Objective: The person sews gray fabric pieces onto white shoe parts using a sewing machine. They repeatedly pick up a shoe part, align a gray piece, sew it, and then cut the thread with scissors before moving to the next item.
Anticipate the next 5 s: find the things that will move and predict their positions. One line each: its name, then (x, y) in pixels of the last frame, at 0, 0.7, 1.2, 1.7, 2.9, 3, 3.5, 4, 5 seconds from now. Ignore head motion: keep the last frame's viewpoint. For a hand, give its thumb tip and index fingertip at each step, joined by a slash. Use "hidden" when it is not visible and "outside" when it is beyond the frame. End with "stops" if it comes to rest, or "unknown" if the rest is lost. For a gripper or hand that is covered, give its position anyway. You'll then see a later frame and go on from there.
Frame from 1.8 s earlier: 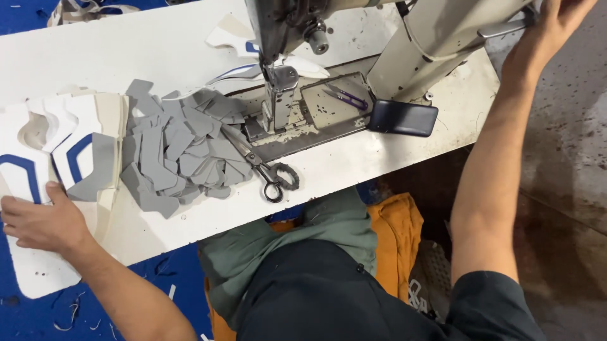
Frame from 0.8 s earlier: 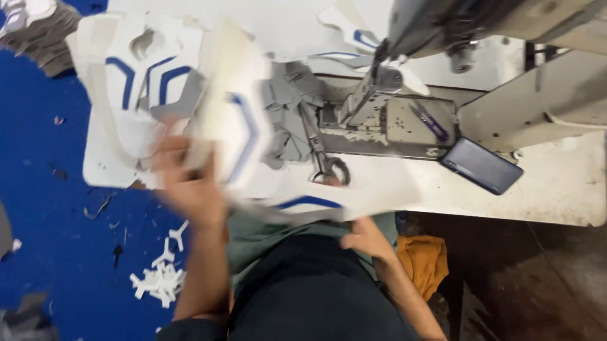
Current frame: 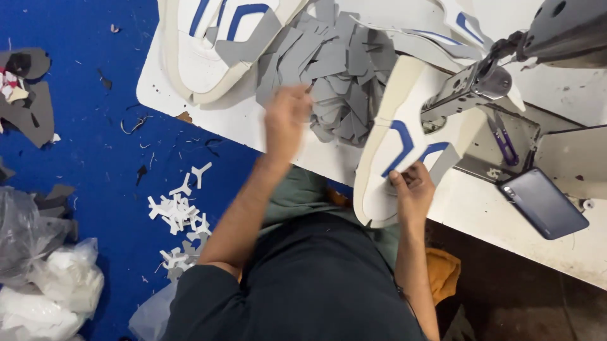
white shoe upper with blue stripes: (417, 142) (399, 150) (397, 145) (397, 147) (409, 156) (406, 159) (406, 164) (432, 175) (415, 115)
gray fabric piece: hidden (300, 125) (357, 141) (355, 141) (375, 149) (371, 152) (366, 166) (438, 145) (417, 73)
left hand: (308, 98)/(306, 92) (311, 134)/(309, 132) (364, 163)/(361, 151) (365, 162)/(363, 150) (379, 163)/(377, 147) (376, 166)/(374, 149) (373, 149)/(379, 146) (443, 145)/(447, 129) (451, 79)/(445, 65)
right hand: (392, 171)/(399, 161) (391, 163)/(390, 155) (396, 161)/(390, 151) (380, 173)/(390, 151) (389, 185)/(402, 165) (385, 187)/(402, 163) (378, 193)/(416, 161) (496, 190)/(578, 200) (481, 150)/(493, 135)

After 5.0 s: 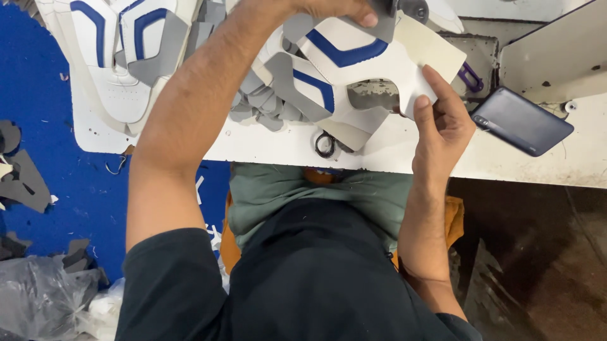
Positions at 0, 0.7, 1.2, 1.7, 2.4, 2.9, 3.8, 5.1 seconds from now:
white shoe upper with blue stripes: (346, 74) (342, 60) (338, 55) (341, 46) (342, 58) (399, 82) (410, 64) (410, 64)
white shoe upper with blue stripes: hidden hidden hidden hidden hidden (294, 7) (294, 7) (234, 27)
gray fabric piece: (337, 23) (340, 8) outside outside outside (378, 76) (385, 57) (385, 57)
black-handled scissors: (326, 140) (326, 140) (326, 140) (326, 140) (326, 140) (326, 140) (326, 140) (359, 106)
right hand: (418, 94)/(429, 70) (417, 75)/(424, 49) (419, 69)/(426, 41) (422, 64)/(430, 33) (430, 62)/(436, 31) (405, 121)/(423, 88) (363, 206)/(343, 201) (349, 130)/(361, 125)

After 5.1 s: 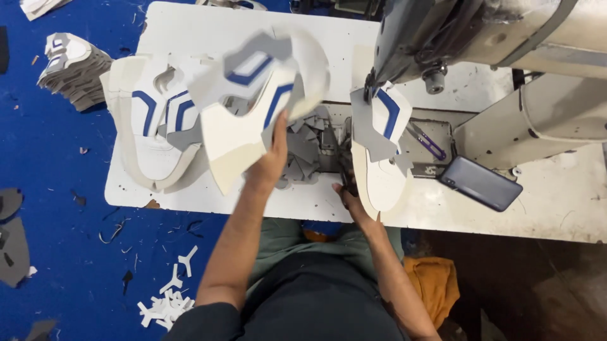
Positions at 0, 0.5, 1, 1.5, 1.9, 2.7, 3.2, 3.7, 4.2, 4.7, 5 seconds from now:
white shoe upper with blue stripes: (381, 133) (368, 130) (372, 135) (370, 127) (369, 126) (373, 115) (362, 109) (360, 105) (348, 109) (347, 114) (371, 114)
gray fabric piece: (364, 128) (348, 123) (347, 125) (345, 119) (351, 121) (358, 107) (353, 102) (348, 94) (349, 77) (343, 67) (347, 68)
left hand: (284, 112)/(269, 97) (352, 139)/(329, 104) (364, 140)/(346, 105) (365, 137)/(347, 119) (347, 116)/(339, 101) (350, 96)/(347, 80) (351, 78)/(356, 64) (353, 106)/(336, 89) (349, 88)/(340, 66) (341, 81)/(331, 64) (346, 87)/(337, 67)
right hand: (336, 184)/(346, 180) (317, 248)/(307, 235) (389, 153)/(384, 144) (372, 146)/(377, 146) (372, 147)/(375, 152) (376, 126)/(380, 129) (367, 119)/(369, 129) (357, 117)/(358, 127) (357, 106)/(352, 119) (363, 171)/(375, 149) (389, 162)/(401, 137)

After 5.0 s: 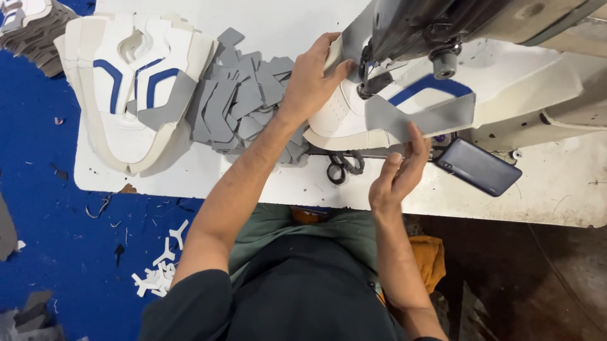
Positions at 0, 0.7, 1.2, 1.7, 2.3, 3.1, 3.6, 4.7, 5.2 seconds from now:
white shoe upper with blue stripes: (379, 93) (384, 79) (369, 78) (360, 70) (353, 64) (316, 69) (319, 60) (297, 70) (297, 70)
white shoe upper with blue stripes: (133, 93) (133, 93) (133, 93) (133, 93) (133, 93) (133, 93) (133, 93) (133, 92) (110, 101)
gray fabric piece: (355, 38) (342, 39) (323, 55) (320, 56) (322, 57) (318, 87) (317, 79) hidden hidden
left hand: (353, 63)/(344, 37) (347, 67)/(335, 52) (343, 87)/(335, 72) (345, 85)/(334, 75) (346, 86)/(341, 73) (341, 88)/(341, 86) (342, 80)/(342, 84) (126, 111)/(87, 113) (114, 117)/(73, 116)
right hand: (396, 154)/(412, 125) (418, 115)/(438, 86) (401, 93)/(438, 61) (602, 126)/outside (573, 127)/outside (500, 129)/(552, 107) (384, 98)/(404, 70) (373, 152)/(375, 136) (339, 170)/(330, 164)

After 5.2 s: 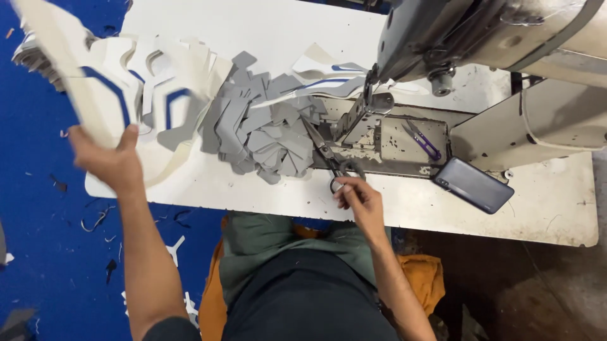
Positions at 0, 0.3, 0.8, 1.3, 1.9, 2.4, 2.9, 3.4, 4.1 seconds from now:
white shoe upper with blue stripes: (133, 109) (207, 148) (353, 181) (349, 162) (345, 165) (354, 163) stops
gray fabric piece: hidden hidden hidden hidden (234, 115) (263, 158) (312, 170) stops
left hand: (137, 124)/(99, 121) (173, 161)/(155, 143) (323, 193)/(321, 175) (323, 182)/(320, 160) (238, 127)/(224, 117) (270, 175)/(266, 169) (318, 184)/(312, 177) stops
right hand: (346, 186)/(337, 181) (317, 220)/(304, 204) (395, 188)/(403, 178) (341, 180)/(351, 161) (340, 179)/(347, 164) (352, 177)/(354, 165) (351, 179)/(349, 164) (339, 191)/(346, 163) (339, 190)/(347, 165)

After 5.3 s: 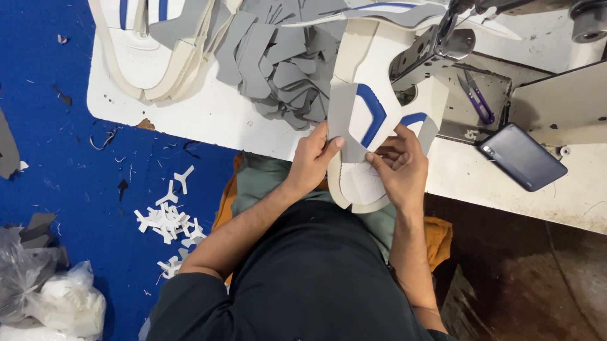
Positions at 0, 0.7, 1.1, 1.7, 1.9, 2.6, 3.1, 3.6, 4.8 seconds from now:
white shoe upper with blue stripes: (384, 118) (387, 127) (406, 144) (382, 85) (381, 74) (389, 57) (387, 62) (385, 52) (443, 90)
gray fabric piece: (342, 123) (350, 132) (394, 115) (396, 31) (398, 20) outside outside outside (419, 81)
left hand: (343, 139)/(344, 124) (357, 121)/(358, 116) (398, 122)/(398, 106) (414, 40)/outside (417, 36)/outside (420, 7)/outside (417, 12)/outside (418, 3)/outside (422, 60)/(408, 36)
right hand: (367, 154)/(387, 122) (368, 166)/(395, 144) (494, 165)/(557, 131) (464, 101)/(478, 79) (460, 99)/(473, 77) (477, 67)/(487, 43) (473, 65)/(483, 42) (467, 67)/(484, 42) (445, 112)/(464, 84)

